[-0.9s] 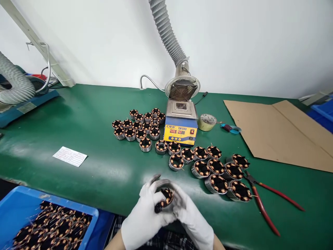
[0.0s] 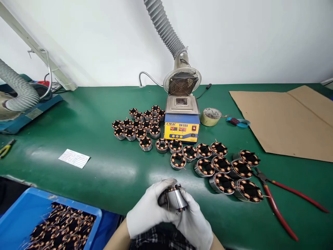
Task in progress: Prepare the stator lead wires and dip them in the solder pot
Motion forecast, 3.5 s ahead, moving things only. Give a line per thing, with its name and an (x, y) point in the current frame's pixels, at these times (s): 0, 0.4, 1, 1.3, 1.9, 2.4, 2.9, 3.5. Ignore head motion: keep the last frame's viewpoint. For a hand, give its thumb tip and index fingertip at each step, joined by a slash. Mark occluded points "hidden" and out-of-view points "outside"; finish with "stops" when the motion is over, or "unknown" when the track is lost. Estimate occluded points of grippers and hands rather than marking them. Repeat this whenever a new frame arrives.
copper-wound stator: (174, 199) (179, 197) (180, 198) (177, 200) (171, 197) (165, 197) (163, 197) (162, 195)
left hand: (177, 213)/(178, 186) (168, 192)/(167, 178) (176, 223)/(178, 182) (170, 179)/(168, 185) (154, 171)/(154, 171) (148, 167)/(150, 166) (161, 181)/(158, 181) (153, 162)/(155, 161)
right hand: (181, 189)/(169, 189) (183, 185)/(168, 187) (187, 182)/(167, 185) (182, 186)/(166, 194) (165, 204)/(166, 182) (158, 197)/(162, 191) stops

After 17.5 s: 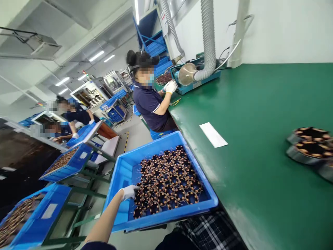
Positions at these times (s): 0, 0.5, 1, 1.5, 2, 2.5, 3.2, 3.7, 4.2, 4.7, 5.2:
copper-wound stator: (310, 152) (310, 152) outside outside outside outside outside outside outside outside outside

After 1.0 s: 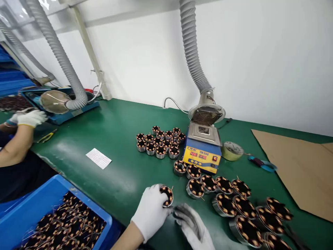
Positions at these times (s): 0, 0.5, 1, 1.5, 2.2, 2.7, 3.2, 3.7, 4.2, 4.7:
copper-wound stator: (165, 197) (182, 248) (179, 245) (180, 239) (184, 230) (188, 229) (190, 233) (185, 240) (174, 235) (171, 234)
left hand: (171, 208)/(169, 202) outside outside outside/(188, 223) (186, 246)/(185, 203) (182, 216)/(178, 197) outside/(194, 219) (186, 209)/(181, 201) (181, 206)/(181, 202) (177, 207)/(172, 199)
right hand: (185, 215)/(182, 202) (185, 225)/(189, 232) (204, 236)/(187, 207) (192, 243)/(179, 214) (196, 218)/(181, 213) (199, 215)/(181, 211) (198, 216)/(185, 215) (194, 224)/(179, 224) (168, 232)/(175, 217) (166, 227)/(173, 219)

